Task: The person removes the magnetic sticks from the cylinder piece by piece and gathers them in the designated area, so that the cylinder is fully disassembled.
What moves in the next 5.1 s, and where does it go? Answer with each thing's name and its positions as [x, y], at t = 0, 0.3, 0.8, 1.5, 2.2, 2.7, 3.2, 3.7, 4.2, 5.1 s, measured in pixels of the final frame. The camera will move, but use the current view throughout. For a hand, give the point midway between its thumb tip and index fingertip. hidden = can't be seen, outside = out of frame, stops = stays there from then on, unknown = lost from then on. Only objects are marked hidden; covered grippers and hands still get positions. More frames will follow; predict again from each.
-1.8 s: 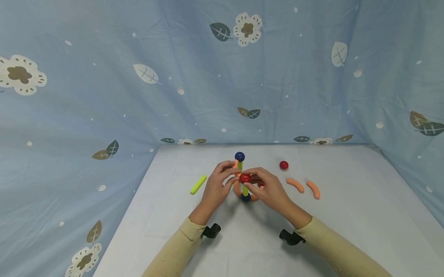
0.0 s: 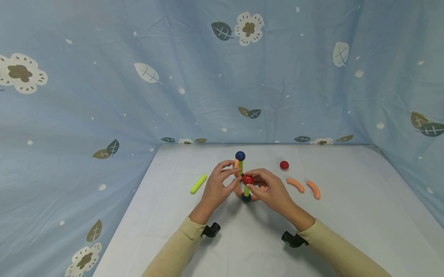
left hand: [239, 176] [236, 173] [236, 160] [241, 156] [240, 155] [240, 155] [235, 157] [230, 163] [227, 171] [241, 189]

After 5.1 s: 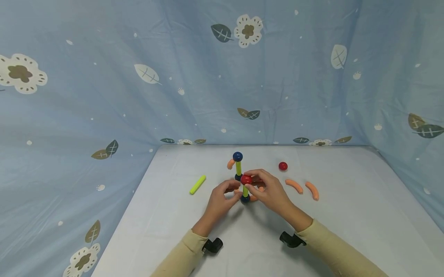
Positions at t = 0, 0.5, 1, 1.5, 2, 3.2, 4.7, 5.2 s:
red magnetic ball: [246, 180] [246, 181] [248, 179] [256, 180] [275, 176] [296, 168] [299, 172] [300, 173]
right hand: [244, 182] [243, 183] [245, 182] [254, 182] [273, 177] [296, 169] stops

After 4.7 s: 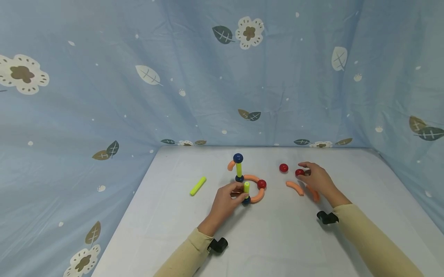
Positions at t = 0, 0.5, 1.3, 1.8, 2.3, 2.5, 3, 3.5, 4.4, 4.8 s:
right hand: [299, 172] [297, 174] [286, 183] [272, 193] [259, 199] [255, 200] [250, 201] stops

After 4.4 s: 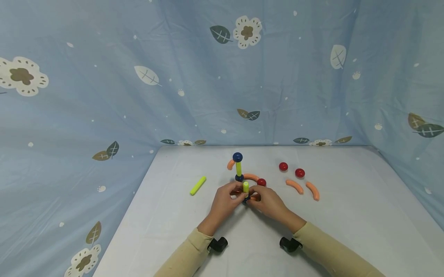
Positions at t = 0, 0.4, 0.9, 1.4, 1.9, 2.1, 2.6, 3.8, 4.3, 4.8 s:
lime green straight stick: [246, 189] [246, 189] [243, 187] [228, 187] [204, 182] [196, 181] [188, 182] [184, 185] stops
left hand: [245, 193] [245, 193] [242, 191] [228, 191] [202, 185] [194, 183] [184, 184] [182, 186] [184, 183] [197, 181]
right hand: [246, 200] [247, 200] [246, 200] [245, 200] [245, 200] [245, 200] [245, 200] [245, 200] [246, 198] [250, 191]

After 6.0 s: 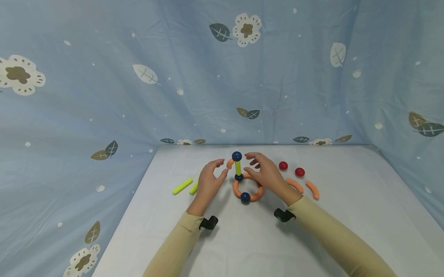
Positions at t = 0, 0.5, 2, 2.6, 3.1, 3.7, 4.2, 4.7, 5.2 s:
orange curved stick: [230, 164] [230, 164] [231, 165] [229, 170] [220, 182] [212, 188] [208, 191] stops
left hand: [224, 166] [226, 164] [231, 164] [228, 170] [219, 181] [212, 186] [210, 190] [206, 191] [206, 190]
right hand: [243, 163] [235, 158] stops

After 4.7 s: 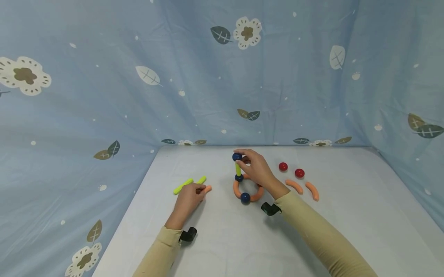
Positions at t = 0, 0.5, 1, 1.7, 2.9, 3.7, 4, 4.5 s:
dark blue magnetic ball: [237, 157] [238, 157] [237, 157] [238, 158] [239, 158] [254, 165] [267, 167] [273, 169]
left hand: [207, 191] [206, 190] [209, 184] [227, 176] [238, 167] stops
right hand: [234, 158] [234, 158] [234, 158] [234, 159] [236, 159] [251, 167] [264, 169] [271, 170]

